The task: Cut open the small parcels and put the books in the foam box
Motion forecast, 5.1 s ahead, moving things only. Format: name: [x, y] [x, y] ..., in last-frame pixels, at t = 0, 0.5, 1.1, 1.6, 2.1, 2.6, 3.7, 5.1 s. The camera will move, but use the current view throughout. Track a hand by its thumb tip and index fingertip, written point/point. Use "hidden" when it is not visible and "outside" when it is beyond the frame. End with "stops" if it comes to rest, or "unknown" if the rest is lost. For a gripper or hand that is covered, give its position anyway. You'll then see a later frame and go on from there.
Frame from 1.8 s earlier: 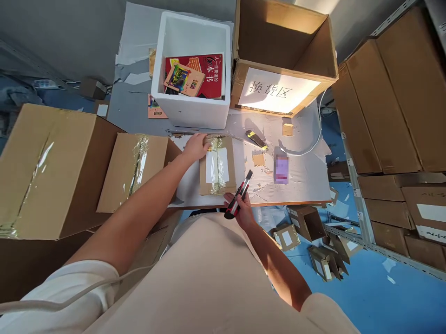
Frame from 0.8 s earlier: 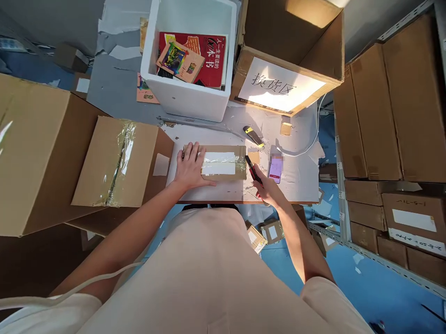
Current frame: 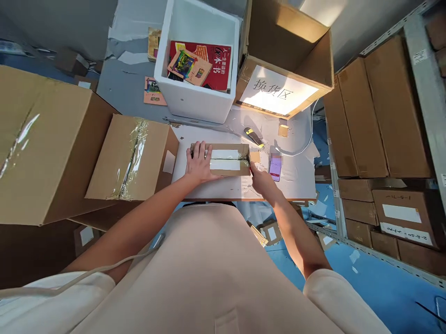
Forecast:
small cardboard parcel with white label: [220, 160] [224, 160] [220, 160] [219, 161] [221, 159] [220, 166] [221, 164] [204, 124]
red and black utility knife: [252, 167] [265, 185] [255, 170] [253, 170] [256, 181] stops
white foam wrapping sheet: hidden hidden hidden hidden hidden [220, 163] [220, 163] [237, 147]
left hand: [223, 176]/[211, 146] [220, 176]/[208, 147] [203, 176]/[187, 155] [198, 177]/[196, 170] [208, 178]/[206, 155] [207, 194]/[211, 189] [204, 183]/[197, 162] [214, 156]/[202, 128]
right hand: [255, 182]/[252, 166] [260, 191]/[261, 183] [254, 172]/[254, 169] [252, 174]/[253, 166] [242, 160]/[236, 150] [238, 154]/[231, 143] [239, 165]/[236, 167] [259, 162]/[261, 150]

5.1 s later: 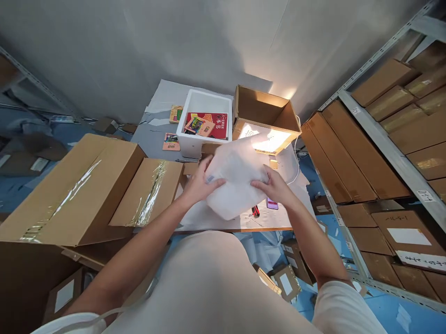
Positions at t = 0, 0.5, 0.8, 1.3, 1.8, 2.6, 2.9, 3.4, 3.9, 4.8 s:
white foam wrapping sheet: [236, 176] [214, 200] [157, 182] [176, 170] stops
blue, white and yellow textbook: [236, 174] [217, 200] [238, 185] [222, 181] [235, 185] [225, 175] [231, 174] [244, 180] [244, 186] [223, 155]
left hand: [219, 181]/[210, 163] [189, 188]/[190, 194] [136, 179]/[120, 166] [213, 199]/[222, 185] [213, 206]/[217, 196] [188, 196]/[218, 193] [207, 198]/[207, 193] [222, 202]/[221, 198] [229, 204]/[237, 203] [193, 191]/[195, 184]
right hand: [251, 181]/[252, 174] [241, 195]/[241, 194] [256, 188]/[254, 184] [237, 212]/[230, 203] [261, 167]/[260, 159] [256, 165]/[254, 161] [261, 157]/[255, 152] [276, 154]/[263, 152] [261, 162]/[255, 160] [243, 137]/[243, 134]

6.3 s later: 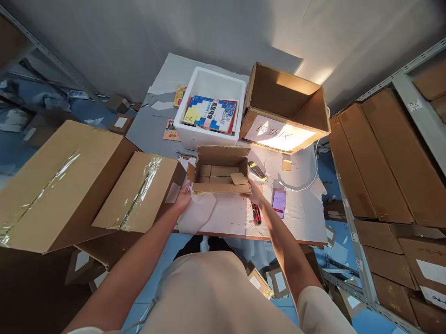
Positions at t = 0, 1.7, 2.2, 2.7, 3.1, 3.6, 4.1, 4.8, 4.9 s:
small cardboard parcel with white label: [221, 173] outside outside hidden hidden hidden hidden hidden hidden
white foam wrapping sheet: [197, 209] [281, 296] [280, 306] hidden hidden hidden hidden hidden hidden
medium taped cardboard parcel: [141, 193] [141, 193] [141, 193] [141, 193] [149, 191] [162, 193] [215, 193] stops
left hand: [198, 188]/[197, 184] [311, 302]/[304, 292] [282, 294]/[281, 277] [221, 221]/[218, 210] [117, 228]/[123, 221] unknown
right hand: [240, 195]/[244, 177] outside outside [281, 232]/[278, 227] [162, 167]/[171, 155] [183, 168]/[183, 166] [239, 219]/[239, 214] [233, 218]/[236, 206] [233, 217]/[235, 208]

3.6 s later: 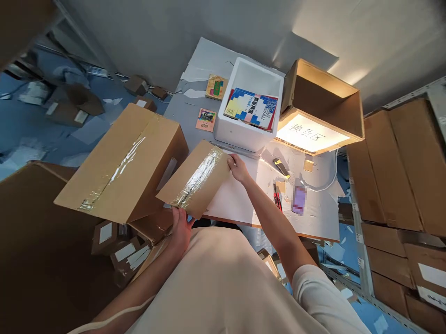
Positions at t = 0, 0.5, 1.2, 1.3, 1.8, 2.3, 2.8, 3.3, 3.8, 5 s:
medium taped cardboard parcel: [197, 180] [247, 186] [242, 186] [243, 185] [245, 182] [242, 182] [243, 182] [245, 181] [240, 181] [239, 183]
right hand: [228, 159]/[226, 157] [275, 211]/[273, 207] [263, 210]/[264, 199] [264, 209]/[263, 201] [274, 190]/[268, 198] [263, 211]/[263, 199] [270, 204]/[266, 202] [276, 187]/[276, 198] unknown

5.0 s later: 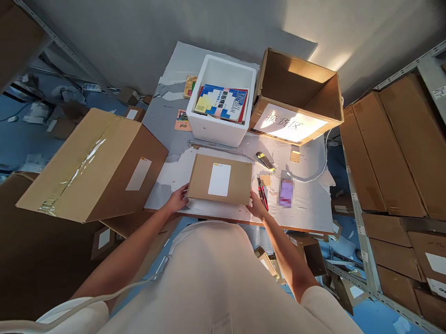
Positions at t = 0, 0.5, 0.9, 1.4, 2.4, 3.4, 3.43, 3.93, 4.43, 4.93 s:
red and black utility knife: [263, 193] [263, 193] [263, 193] [262, 188] [195, 170] [276, 189] [276, 189] [279, 183] [276, 200] [287, 207]
left hand: [194, 196]/[193, 186] [194, 192]/[192, 191] [196, 173]/[190, 184] [197, 179]/[190, 175] [204, 194]/[204, 182] [222, 199]/[215, 171] stops
right hand: [244, 202]/[244, 188] [243, 202]/[241, 196] [249, 184]/[249, 194] [262, 199]/[263, 193] [221, 178]/[204, 172] [269, 197]/[265, 186] [269, 197]/[265, 186] [271, 193]/[262, 183] [268, 205]/[261, 196] [282, 208]/[278, 201]

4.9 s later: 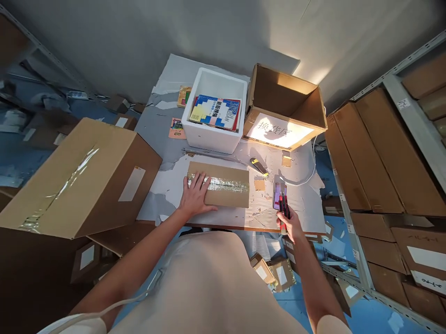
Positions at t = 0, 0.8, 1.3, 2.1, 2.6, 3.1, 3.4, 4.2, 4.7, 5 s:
red and black utility knife: [284, 210] [245, 168] [247, 201] [250, 172] [253, 193] [254, 188] [256, 188] [260, 204] [271, 220] [266, 220]
medium taped cardboard parcel: [218, 186] [215, 177] [216, 176] [213, 179] [213, 177] [212, 178] [211, 179] [212, 179] [221, 186] [226, 185]
left hand: [218, 206]/[212, 179] [191, 198]/[186, 194] [202, 163]/[197, 155] [182, 188]/[178, 187] [215, 196]/[206, 169] [215, 197]/[205, 170] [215, 197]/[206, 171] [217, 198]/[207, 170] [202, 197]/[188, 169] [197, 202]/[192, 184]
right hand: [278, 211]/[274, 205] [240, 168]/[242, 165] [244, 199]/[245, 197] [247, 172]/[248, 171] [253, 193]/[252, 183] [255, 195]/[253, 182] [258, 195]/[253, 183] [258, 208]/[253, 197] [267, 218]/[266, 218] [261, 219]/[259, 213]

